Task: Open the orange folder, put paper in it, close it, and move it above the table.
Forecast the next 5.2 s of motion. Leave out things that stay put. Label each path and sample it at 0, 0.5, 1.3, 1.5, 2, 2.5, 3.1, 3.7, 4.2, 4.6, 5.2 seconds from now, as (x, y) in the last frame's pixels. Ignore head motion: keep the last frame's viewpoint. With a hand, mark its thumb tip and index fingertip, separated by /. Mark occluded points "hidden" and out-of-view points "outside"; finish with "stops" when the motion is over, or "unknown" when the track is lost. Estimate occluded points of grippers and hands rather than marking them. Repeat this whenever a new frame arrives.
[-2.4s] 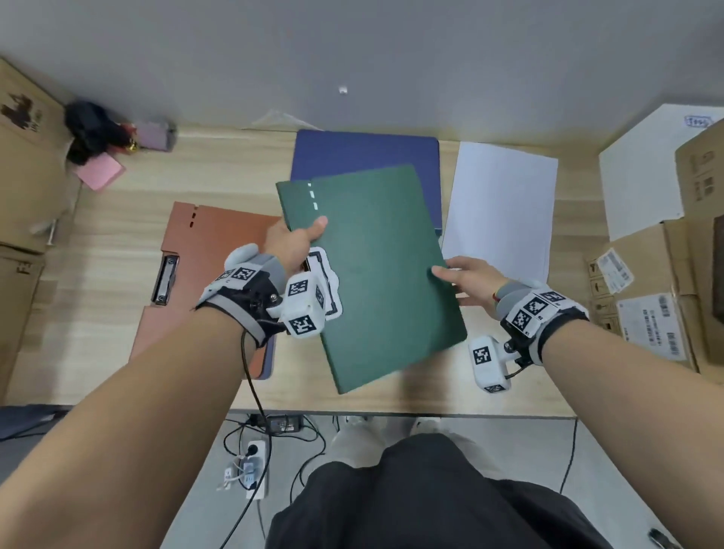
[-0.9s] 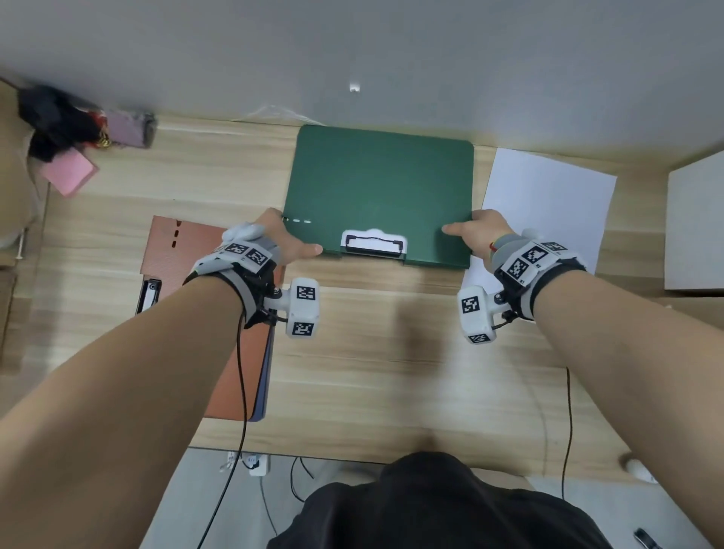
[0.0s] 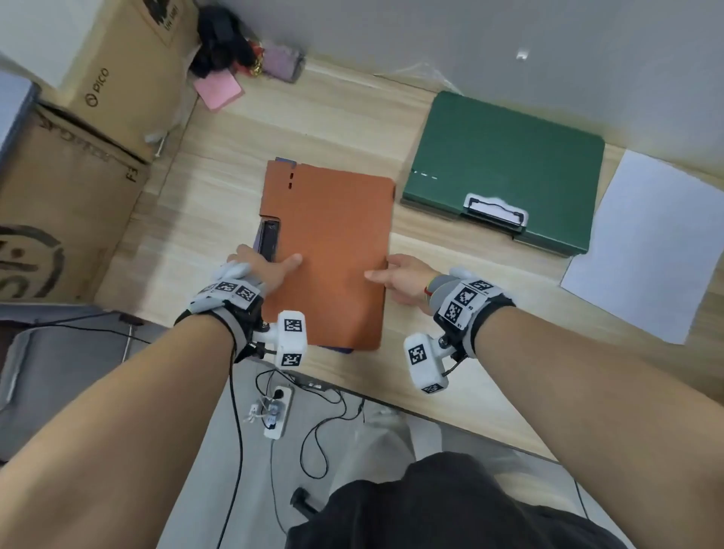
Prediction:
orange folder: (328, 255) (335, 300) (518, 354) (502, 358) (418, 323) (424, 316) stops
white paper sheet: (647, 243) (647, 243) (647, 243) (647, 243) (647, 243) (647, 243) (647, 243) (636, 241) (639, 241) (640, 239) (637, 228)
left hand: (302, 254)/(253, 271) (299, 307)/(281, 315) (551, 298)/(495, 291) (561, 256)/(517, 232) (342, 238)/(340, 209) (413, 270)/(406, 269) (589, 291)/(575, 284) (630, 288)/(582, 270) (661, 287)/(581, 256) (654, 301)/(606, 266) (647, 323)/(601, 274)
right hand: (365, 275)/(375, 266) (393, 305)/(400, 308) (638, 295)/(590, 363) (591, 262)/(563, 327) (476, 300)/(484, 307) (504, 304)/(504, 306) (678, 312)/(675, 315) (683, 310)/(687, 311) (680, 310)/(687, 310) (682, 308)/(694, 307) (692, 267)/(656, 279)

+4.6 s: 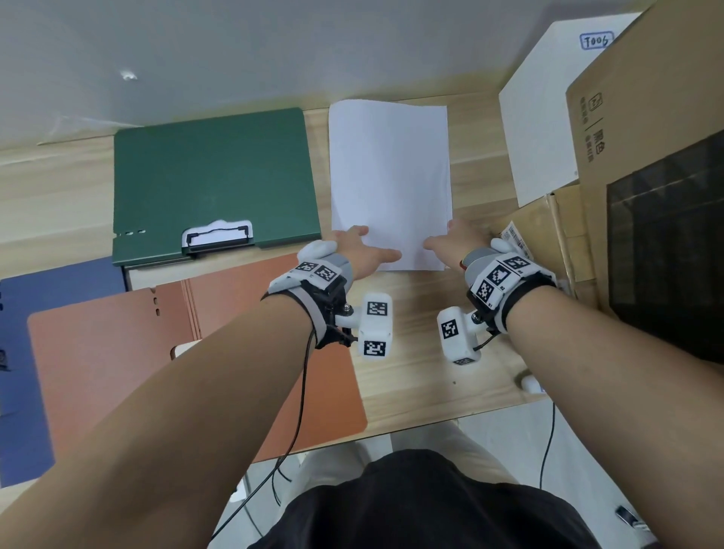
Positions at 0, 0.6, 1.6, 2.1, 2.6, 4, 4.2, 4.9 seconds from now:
white paper sheet: (390, 185) (379, 177) (388, 178) (221, 207) (252, 252) (296, 349) (284, 350) (286, 346)
left hand: (396, 250)/(362, 229) (402, 273)/(367, 236) (401, 281)/(373, 254) (243, 269)/(206, 216) (194, 295)/(186, 284) (218, 364)/(212, 363) (216, 366)/(210, 362) (218, 362)/(213, 354)
right hand: (428, 242)/(449, 231) (401, 209)/(397, 226) (373, 194)/(379, 194) (256, 265)/(254, 228) (289, 263)/(292, 245) (313, 337)/(332, 329) (299, 336)/(318, 327) (303, 330)/(317, 321)

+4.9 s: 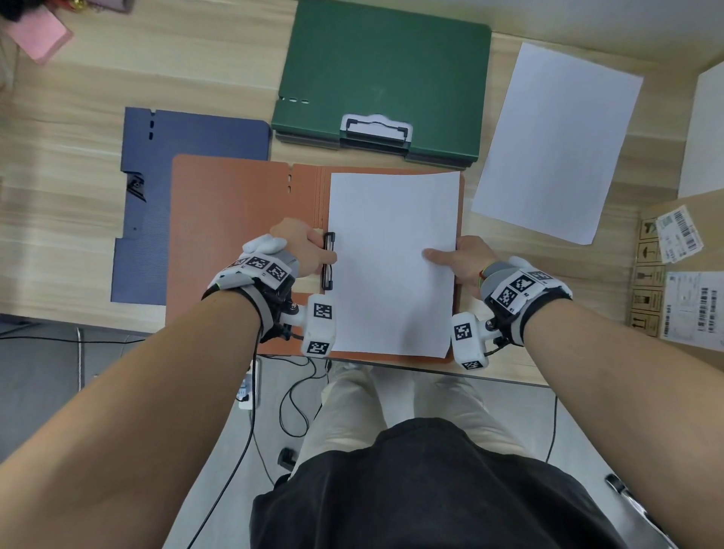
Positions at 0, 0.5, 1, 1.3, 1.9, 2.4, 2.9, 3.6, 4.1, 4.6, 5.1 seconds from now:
orange folder: (315, 260) (314, 261) (315, 259) (314, 259) (308, 260) (304, 260) (305, 268) (394, 273) (400, 155) (384, 109) (396, 74)
left hand: (332, 255)/(325, 248) (335, 254)/(325, 249) (337, 253)/(323, 247) (333, 246)/(317, 245) (309, 226)/(261, 229) (224, 241)/(142, 236) (302, 136)/(295, 192) (381, 241)/(339, 257) (366, 101)/(348, 83) (338, 84)/(312, 124) (315, 128)/(271, 105)
right hand: (420, 252)/(427, 251) (418, 249)/(426, 250) (419, 249)/(427, 252) (425, 251)/(436, 257) (378, 216)/(380, 220) (345, 251)/(352, 235) (357, 165)/(356, 200) (437, 249)/(453, 244) (467, 188)/(461, 195) (476, 138)/(471, 132) (468, 96)/(489, 102)

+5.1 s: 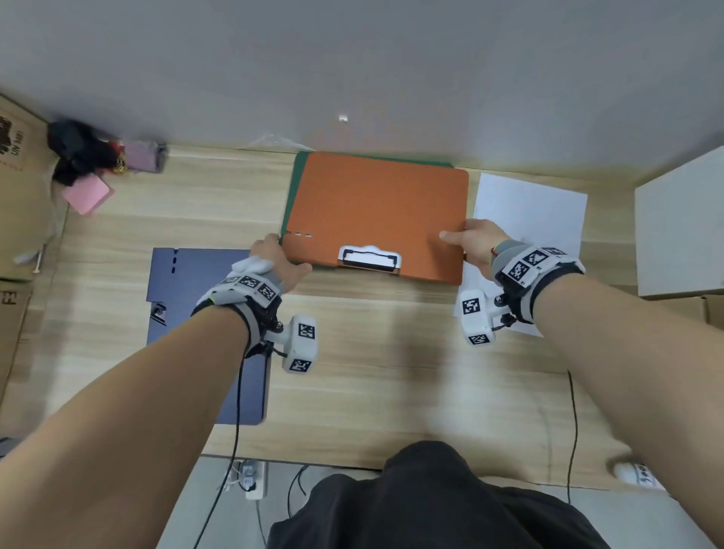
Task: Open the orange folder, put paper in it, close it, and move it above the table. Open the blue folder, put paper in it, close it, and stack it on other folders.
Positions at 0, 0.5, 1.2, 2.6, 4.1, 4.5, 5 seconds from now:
blue folder: (204, 306) (204, 306) (204, 306) (365, 406) (329, 375) (333, 381) (333, 381)
left hand: (311, 261)/(274, 241) (313, 265)/(284, 239) (273, 272)/(238, 249) (337, 410)/(311, 384) (296, 393)/(310, 369) (339, 362)/(332, 350) (467, 313)/(446, 284)
right hand: (437, 232)/(458, 227) (415, 233)/(446, 218) (408, 194)/(419, 179) (399, 430)/(394, 413) (373, 393)/(351, 384) (408, 358)/(399, 347) (535, 306)/(568, 298)

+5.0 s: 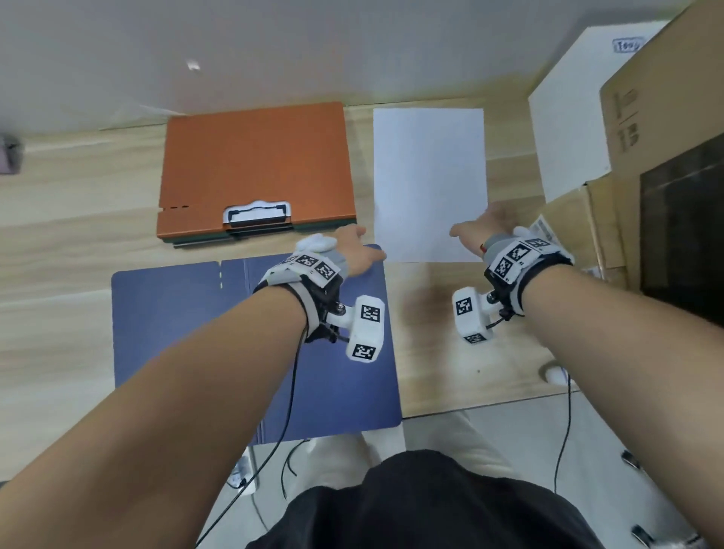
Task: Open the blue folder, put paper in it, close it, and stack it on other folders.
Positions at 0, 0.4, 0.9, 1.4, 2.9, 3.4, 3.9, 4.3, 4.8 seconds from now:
white paper sheet: (430, 185) (424, 176) (421, 194) (297, 220) (354, 341) (346, 330) (341, 326) (335, 328) (333, 328)
left hand: (379, 253)/(358, 230) (395, 251)/(371, 227) (368, 177)/(361, 211) (244, 233)/(246, 237) (283, 346)/(264, 344) (266, 346)/(268, 338) (264, 347)/(265, 336) (268, 347)/(266, 335) (272, 346)/(267, 336)
right hand: (448, 233)/(482, 220) (453, 218)/(456, 217) (448, 201)/(435, 188) (339, 292)/(338, 275) (371, 314)/(381, 309) (355, 309)/(368, 301) (356, 305)/(371, 300) (352, 304)/(371, 299) (354, 303)/(382, 297)

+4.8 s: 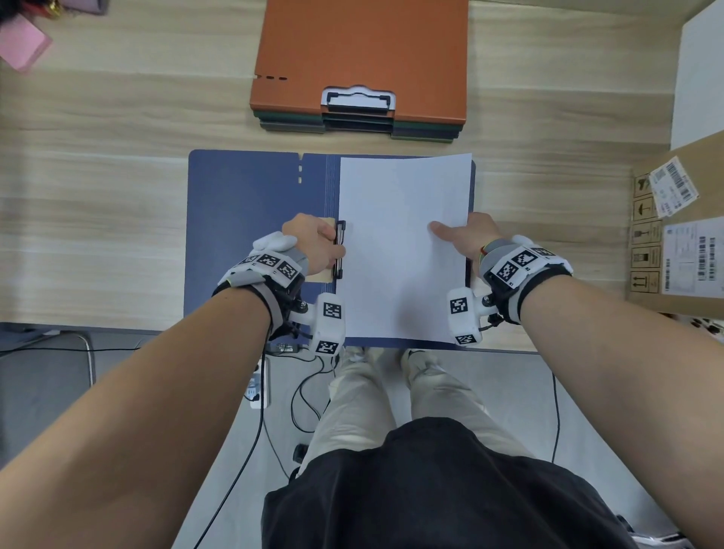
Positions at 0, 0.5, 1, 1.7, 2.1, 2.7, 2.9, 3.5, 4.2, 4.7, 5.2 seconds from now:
blue folder: (329, 247) (329, 248) (327, 247) (326, 250) (325, 251) (327, 255) (392, 248) (412, 256) (348, 47) (378, 50) (364, 48)
left hand: (341, 250)/(335, 240) (349, 249)/(338, 242) (344, 251)/(335, 243) (300, 233)/(256, 216) (245, 243)/(180, 229) (306, 139)/(286, 171) (370, 175)/(349, 203) (386, 220)/(363, 234) (294, 41)/(257, 63) (290, 82)/(239, 114) (310, 68)/(272, 90)
right hand: (435, 221)/(460, 225) (435, 218)/(467, 218) (439, 227)/(457, 240) (372, 188)/(368, 188) (340, 241)/(357, 230) (368, 174)/(375, 185) (454, 125)/(425, 173) (472, 222)/(468, 228) (471, 83)/(467, 97) (454, 61)/(465, 58) (425, 58)/(447, 60)

